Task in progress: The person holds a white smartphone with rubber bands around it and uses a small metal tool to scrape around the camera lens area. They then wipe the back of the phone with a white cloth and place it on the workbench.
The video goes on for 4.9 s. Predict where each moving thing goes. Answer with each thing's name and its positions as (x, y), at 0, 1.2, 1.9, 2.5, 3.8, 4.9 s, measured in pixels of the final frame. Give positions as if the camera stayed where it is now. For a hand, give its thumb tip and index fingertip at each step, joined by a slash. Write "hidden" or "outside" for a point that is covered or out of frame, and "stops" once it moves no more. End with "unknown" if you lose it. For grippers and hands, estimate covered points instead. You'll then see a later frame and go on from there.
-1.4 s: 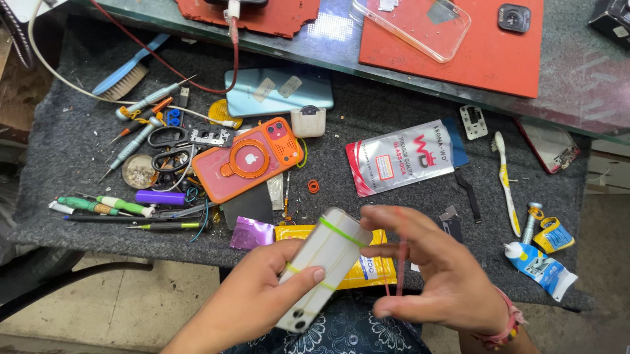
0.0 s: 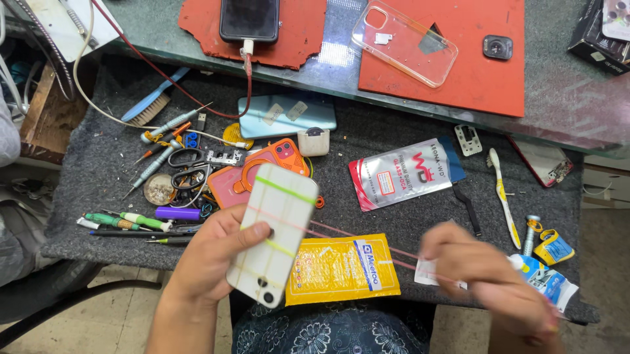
white smartphone with rubber bands: (273, 234) (322, 270) (304, 233) (379, 306) (381, 262) (279, 208)
pink rubber band: (359, 245) (326, 269) (390, 233) (381, 302) (419, 268) (283, 187)
left hand: (265, 227)/(283, 217) (310, 283)/(323, 269) (291, 231)/(311, 212) (365, 319)/(358, 306) (368, 285)/(377, 269) (274, 200)/(290, 193)
right hand: (486, 295)/(469, 299) (363, 235)/(339, 226) (613, 294)/(582, 290) (369, 283)/(344, 257) (425, 309)/(406, 222) (370, 312)/(356, 267)

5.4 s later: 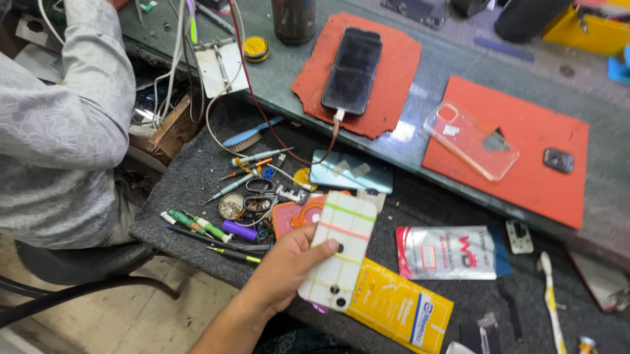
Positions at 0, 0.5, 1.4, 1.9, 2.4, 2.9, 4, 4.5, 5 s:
white smartphone with rubber bands: (338, 251) (352, 252) (373, 292) (377, 329) outside outside outside stops
pink rubber band: (344, 231) (352, 233) (377, 271) (385, 312) outside outside outside outside outside
left hand: (337, 244)/(350, 241) (337, 243)/(356, 237) (377, 271)/(383, 257) (379, 308)/(383, 288) outside/(389, 345) outside outside outside outside
right hand: (403, 344)/(406, 319) (390, 335)/(400, 298) (404, 329)/(388, 309) outside/(402, 346) outside outside outside outside outside

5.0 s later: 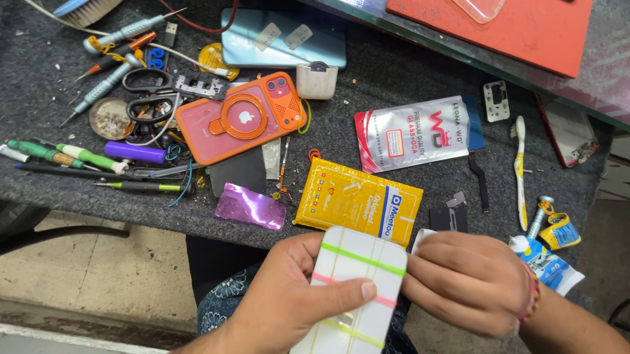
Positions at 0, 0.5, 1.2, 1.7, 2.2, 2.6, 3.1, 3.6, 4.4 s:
white smartphone with rubber bands: (348, 302) (348, 301) (348, 302) (349, 305) (349, 304) (348, 304) (360, 305) (345, 274) (348, 288)
pink rubber band: (353, 290) (351, 286) (352, 286) (353, 290) (354, 288) (353, 289) (358, 289) (345, 248) (352, 260)
left hand: (368, 289)/(376, 263) (368, 285)/(377, 261) (367, 284)/(374, 262) (368, 288)/(374, 267) (369, 289)/(376, 267) (370, 288)/(376, 264) (382, 293)/(388, 264) (358, 245)/(362, 225) (374, 282)/(371, 233)
right hand: (423, 298)/(405, 269) (408, 302)/(392, 295) (410, 308)/(399, 292) (411, 301)/(402, 287) (412, 294)/(406, 280) (404, 312)/(399, 293) (418, 264)/(412, 234) (424, 293)/(394, 257) (394, 325)/(402, 301)

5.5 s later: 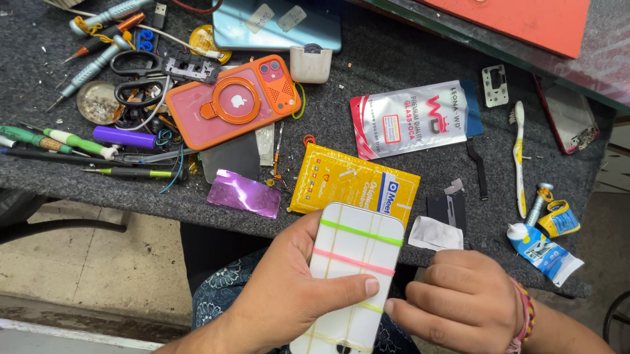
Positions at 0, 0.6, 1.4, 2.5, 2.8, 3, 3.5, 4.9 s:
white smartphone with rubber bands: (348, 285) (351, 289) (351, 290) (342, 255) (342, 248) (344, 246) (339, 245) (396, 311)
pink rubber band: (353, 263) (356, 267) (355, 267) (342, 228) (338, 221) (339, 216) (333, 217) hidden
left hand: (375, 285)/(374, 233) (377, 290)/(376, 241) (376, 291)/(375, 240) (362, 240)/(353, 200) (358, 232)/(347, 198) (347, 223)/(347, 195) (342, 241)/(338, 189) (362, 315)/(369, 293)
right hand: (407, 317)/(388, 298) (411, 306)/(398, 287) (410, 310)/(398, 288) (399, 281)/(377, 267) (381, 283)/(365, 276) (386, 272)/(363, 268) (389, 271)/(359, 269) (428, 259)/(406, 256)

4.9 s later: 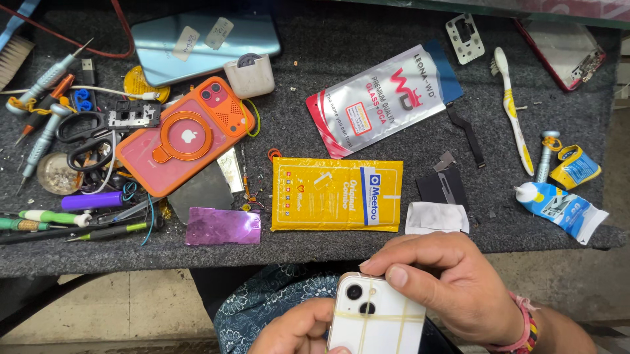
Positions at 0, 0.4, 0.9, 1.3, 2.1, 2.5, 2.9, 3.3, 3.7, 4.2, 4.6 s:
white smartphone with rubber bands: (374, 334) (368, 332) (342, 325) (339, 339) (333, 342) (334, 343) (332, 344) (334, 345) (337, 345) stops
small white cloth: (437, 218) (437, 218) (437, 218) (437, 218) (426, 222) (416, 225) (410, 226) (457, 233) (339, 185) stops
small metal scraping tool: (446, 188) (446, 188) (446, 188) (446, 188) (436, 204) (430, 201) (425, 198) (459, 183) (508, 160) (420, 268) hidden
left hand: (344, 341)/(353, 312) (344, 335)/(350, 284) (341, 300)/(351, 264) (329, 309)/(342, 262) (324, 305)/(340, 269) (327, 308)/(339, 269) (323, 302)/(340, 275) (327, 308)/(347, 279) (331, 306)/(350, 279) (330, 308)/(350, 282) (331, 315)/(352, 289)
right hand: (393, 276)/(373, 275) (384, 277)/(364, 275) (395, 235)/(393, 221) (438, 207)/(447, 189) (441, 215)/(447, 204) (430, 217)/(436, 213) (425, 211)/(431, 201) (507, 208)/(495, 190) (486, 190)/(494, 162) (439, 286)/(411, 275) (387, 306)/(379, 287)

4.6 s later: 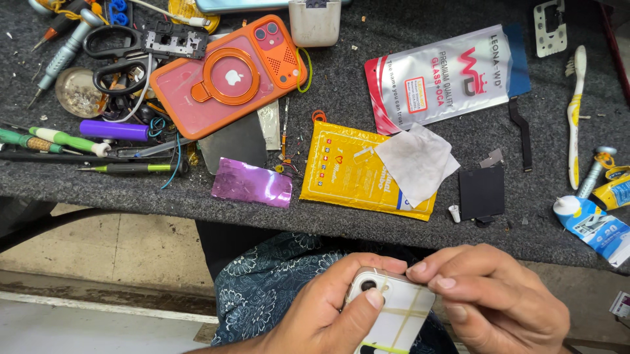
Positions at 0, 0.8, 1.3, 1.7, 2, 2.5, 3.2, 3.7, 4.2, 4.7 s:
white smartphone with rubber bands: (382, 326) (380, 319) (377, 317) (366, 311) (364, 311) (371, 313) stops
pink rubber band: hidden (378, 350) (374, 347) (367, 340) (363, 341) (371, 344) stops
small metal scraping tool: hidden hidden hidden (487, 247) (440, 270) (390, 272) (411, 278) (410, 285) stops
left hand: (378, 296)/(397, 273) (365, 297)/(388, 266) (364, 289)/(382, 257) (360, 271)/(382, 242) (357, 269)/(380, 245) (371, 282)/(384, 248) stops
right hand: (446, 300)/(442, 280) (403, 288)/(407, 270) (398, 275)/(400, 260) (538, 237)/(470, 215) (454, 265)/(447, 259) (408, 286)/(431, 280) (399, 284)/(461, 292) (392, 293)/(456, 295) (394, 290)/(459, 294) (393, 287)/(454, 293)

